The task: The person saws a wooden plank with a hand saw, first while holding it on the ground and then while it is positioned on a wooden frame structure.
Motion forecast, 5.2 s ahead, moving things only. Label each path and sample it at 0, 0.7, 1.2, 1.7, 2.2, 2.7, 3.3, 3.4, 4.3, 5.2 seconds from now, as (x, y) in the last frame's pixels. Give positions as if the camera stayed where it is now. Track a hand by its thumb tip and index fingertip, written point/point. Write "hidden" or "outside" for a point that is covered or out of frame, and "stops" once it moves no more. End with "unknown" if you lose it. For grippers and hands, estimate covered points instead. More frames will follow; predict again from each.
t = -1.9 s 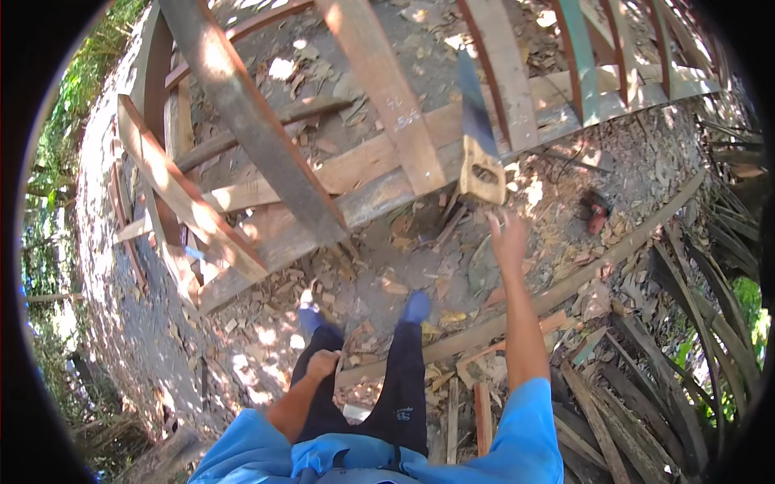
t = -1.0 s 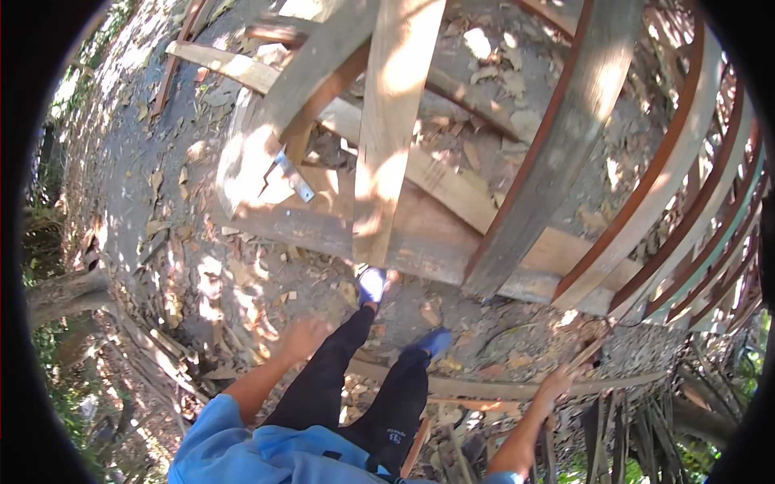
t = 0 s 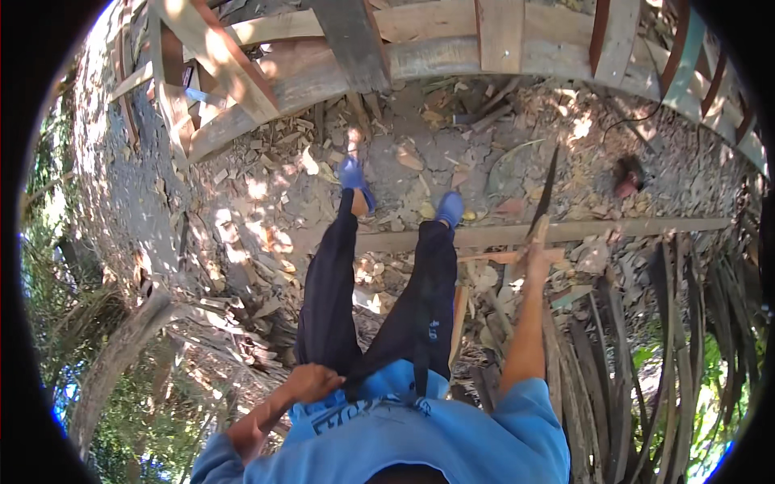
hand saw with wooden handle: (542, 208) (532, 183) (527, 170) (520, 174) (524, 167) (522, 176) (526, 168) (527, 167) (529, 167) (526, 174)
reddish wooden plank with angled end: (218, 51) (218, 51) (218, 51) (225, 7) (227, 4) stops
left hand: (343, 377)/(332, 382) (377, 185)/(374, 182) (281, 101)/(270, 94) (234, 69)/(234, 61) (242, 69)/(244, 66) stops
right hand: (536, 240)/(526, 247) (512, 200)/(522, 199) (491, 150)/(496, 146) (494, 152)/(495, 147) (488, 156)/(483, 153) (478, 173)/(470, 171) (472, 168)/(463, 167) (473, 166)/(463, 165) (481, 171)/(471, 172) (474, 173)/(470, 172)

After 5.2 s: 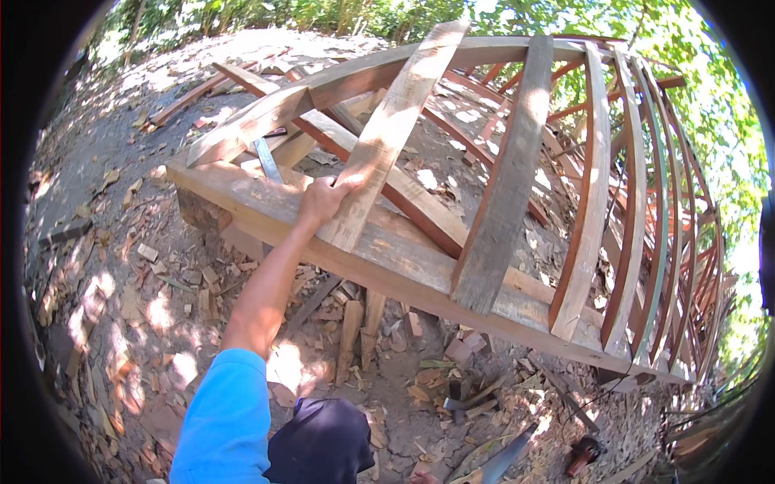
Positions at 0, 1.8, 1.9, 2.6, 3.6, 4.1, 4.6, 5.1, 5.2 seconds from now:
hand saw with wooden handle: (499, 463) (499, 463) (499, 463) (499, 463) (496, 464) (493, 464) (495, 468) (536, 475) (534, 463)
reddish wooden plank with angled end: (390, 131) (553, 393) (544, 405) (492, 403) (444, 394) (445, 396) (448, 422) (457, 417) (459, 418)
left hand: (355, 178)/(341, 183) (399, 358)/(424, 346) (398, 369)/(426, 361) (385, 393)/(415, 361) (378, 411)/(379, 374) (412, 407)/(418, 372) (419, 431)/(424, 400) stops
right hand: (416, 470)/(409, 469) (553, 396)/(552, 378) (547, 406)/(543, 391) (476, 400)/(478, 394) (457, 474)/(464, 474) outside/(453, 480) outside/(461, 483) outside outside

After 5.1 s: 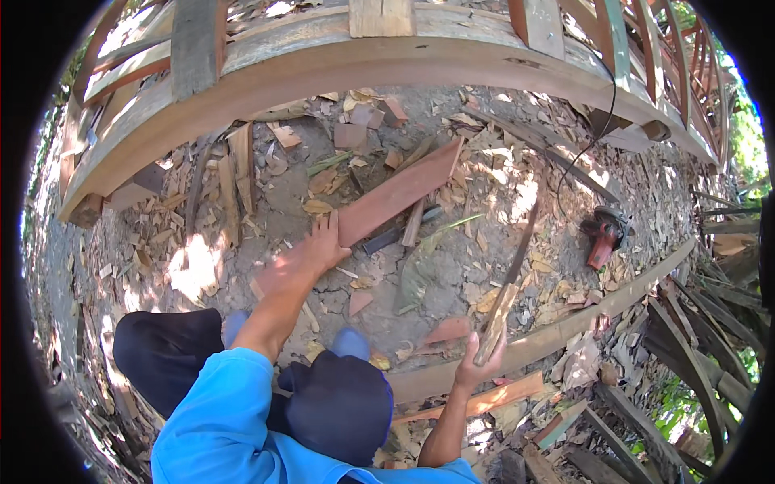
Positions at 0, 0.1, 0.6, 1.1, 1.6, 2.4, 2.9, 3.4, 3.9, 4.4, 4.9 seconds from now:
hand saw with wooden handle: (509, 284) (496, 262) (474, 280) (442, 258) (434, 247) (473, 265) (467, 266) (481, 268) (432, 238) (434, 249) (429, 243)
reddish wooden plank with angled end: (363, 218) (365, 219) (384, 228) (388, 225) (393, 220) (385, 229) (376, 232) (386, 229) (407, 209) stops
left hand: (348, 249)/(333, 208) (353, 250)/(336, 209) (369, 259)/(356, 215) (381, 257)/(362, 213) (402, 239)/(385, 197) (375, 269)/(362, 229) (370, 267)/(359, 223) (386, 257)/(367, 220) (428, 216)/(426, 181) (426, 216)/(433, 192) (423, 215)/(431, 197)
right hand: (473, 331)/(501, 317) (465, 331)/(492, 316) (440, 350)/(467, 330) (411, 332)/(443, 314) (415, 322)/(445, 301) (433, 308)/(464, 295) (419, 310)/(442, 284) (455, 316)/(483, 303) (420, 314)/(439, 292) (420, 318)/(442, 299) (415, 327)/(435, 303)

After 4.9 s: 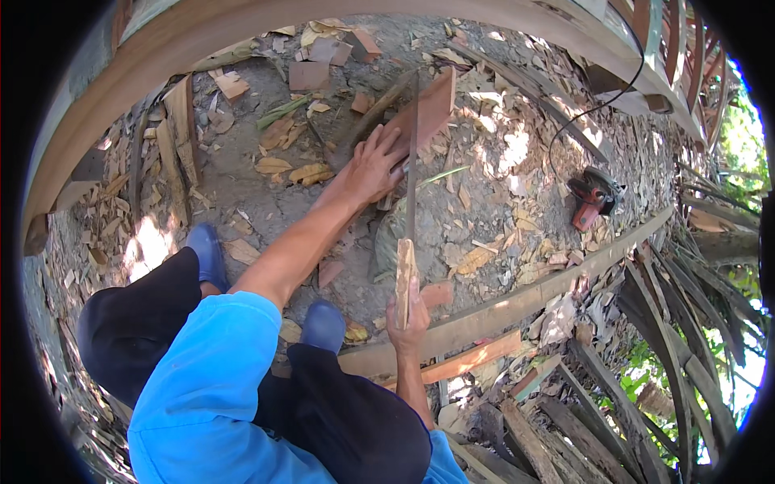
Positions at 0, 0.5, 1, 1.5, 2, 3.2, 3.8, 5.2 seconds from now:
hand saw with wooden handle: (411, 212) (410, 206) (412, 196) (413, 184) (418, 154) (429, 140) (423, 139) (409, 139)
reddish wooden plank with angled end: (381, 155) (381, 154) (380, 157) (376, 159) (356, 183) (335, 164) (342, 167) (357, 149)
left hand: (399, 168)/(409, 146) (398, 167)/(405, 146) (399, 168)/(404, 147) (399, 167)/(404, 146) (349, 185)/(329, 167) (315, 164)/(290, 176) (361, 128)/(336, 118) (397, 117)/(392, 95)
right hand: (394, 299)/(416, 276) (395, 287)/(418, 257) (395, 280)/(419, 247) (400, 268)/(421, 240) (405, 224)/(427, 198) (406, 204)/(427, 184) (403, 206)/(427, 186) (391, 225)/(412, 196)

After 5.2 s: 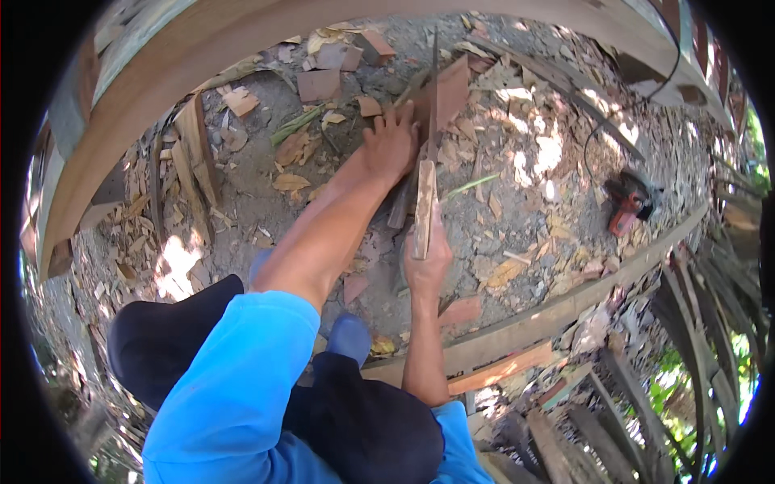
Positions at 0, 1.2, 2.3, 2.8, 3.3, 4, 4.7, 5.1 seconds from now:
hand saw with wooden handle: (431, 148) (428, 137) (427, 171) (428, 137) (433, 96) (512, 298) (557, 277) (571, 238)
reddish wooden plank with angled end: (378, 160) (371, 147) (374, 141) (377, 135) (383, 132) (373, 144) (419, 221) (184, 230)
left hand: (418, 123)/(410, 99) (411, 112)/(402, 89) (409, 112)/(399, 90) (409, 112)/(400, 90) (410, 110)/(401, 90) (387, 169)/(374, 121) (462, 261)/(512, 186) (316, 297)/(317, 220)
right hand: (416, 241)/(437, 210) (419, 243)/(440, 215) (419, 255)/(438, 226) (418, 229)/(437, 201) (424, 175)/(443, 140) (460, 370)/(471, 359) (513, 312)/(516, 303) (519, 289)/(524, 271)

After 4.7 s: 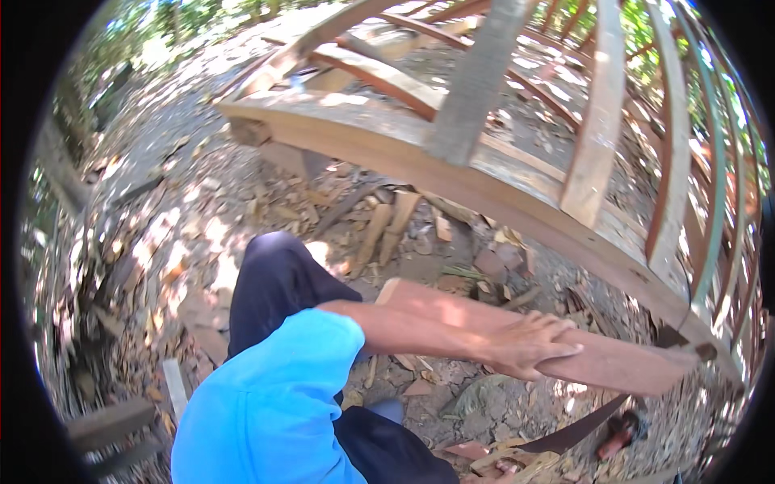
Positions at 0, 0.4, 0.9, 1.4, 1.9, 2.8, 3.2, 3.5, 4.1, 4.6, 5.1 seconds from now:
hand saw with wooden handle: (559, 440) (586, 397) (670, 327) (657, 269) (623, 222) (479, 90) (402, 71) (414, 66) (418, 73) (421, 96) (416, 99)
reddish wooden plank with angled end: (533, 345) (536, 268) (355, 168) (264, 135) (271, 124) (348, 99) (344, 99) (353, 93) (379, 116) (386, 116) (390, 112)
left hand: (537, 376)/(579, 341) (535, 317)/(587, 284) (411, 197)/(429, 155) (286, 142)/(276, 107) (293, 114)/(284, 92) (361, 99)/(366, 81) (368, 101)/(361, 84) (370, 100)/(369, 76) (420, 79)/(413, 88) (424, 70)/(421, 91) (422, 71)/(419, 92)
right hand: (518, 456)/(521, 454) (545, 421)/(549, 416) (588, 372)/(596, 361) (594, 362)/(604, 347) (574, 327)/(585, 312) (481, 154)/(491, 158) (374, 91)/(398, 94) (391, 80)/(414, 80) (393, 80)/(422, 80) (383, 88)/(414, 96) (372, 87)/(408, 90)

